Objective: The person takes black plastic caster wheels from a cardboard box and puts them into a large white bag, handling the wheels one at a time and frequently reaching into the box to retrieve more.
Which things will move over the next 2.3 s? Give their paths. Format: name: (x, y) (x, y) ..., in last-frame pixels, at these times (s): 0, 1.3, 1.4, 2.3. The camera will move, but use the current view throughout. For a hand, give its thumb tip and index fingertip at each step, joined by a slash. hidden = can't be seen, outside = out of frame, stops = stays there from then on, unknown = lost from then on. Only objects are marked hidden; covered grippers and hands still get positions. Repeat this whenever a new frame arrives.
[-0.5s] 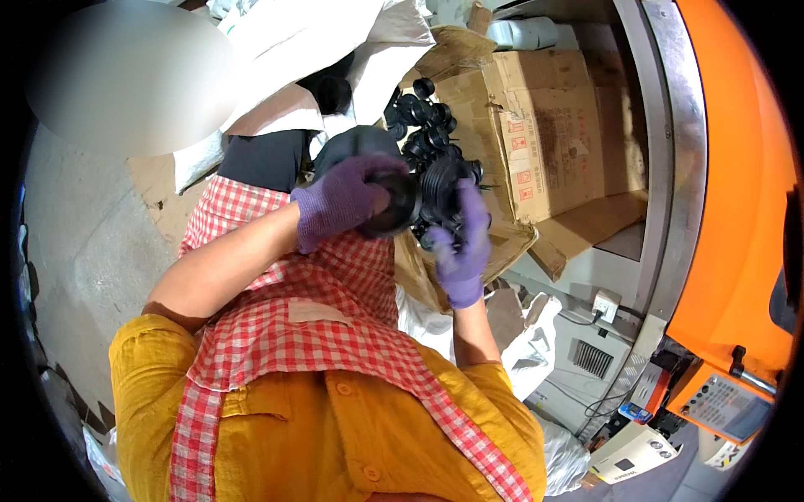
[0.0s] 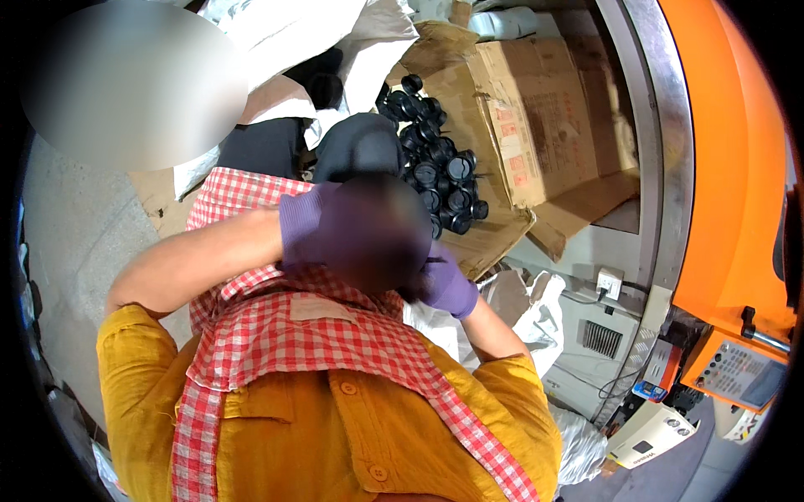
black plastic caster wheel: (377, 232) (363, 74) (324, 61) hidden
left hand: (375, 254)/(419, 246) (342, 78)/(374, 47) (308, 60)/(335, 33) (323, 85)/(325, 75)
right hand: (394, 273)/(389, 260) (414, 200)/(415, 198) (406, 195)/(404, 199) (423, 141)/(418, 142)

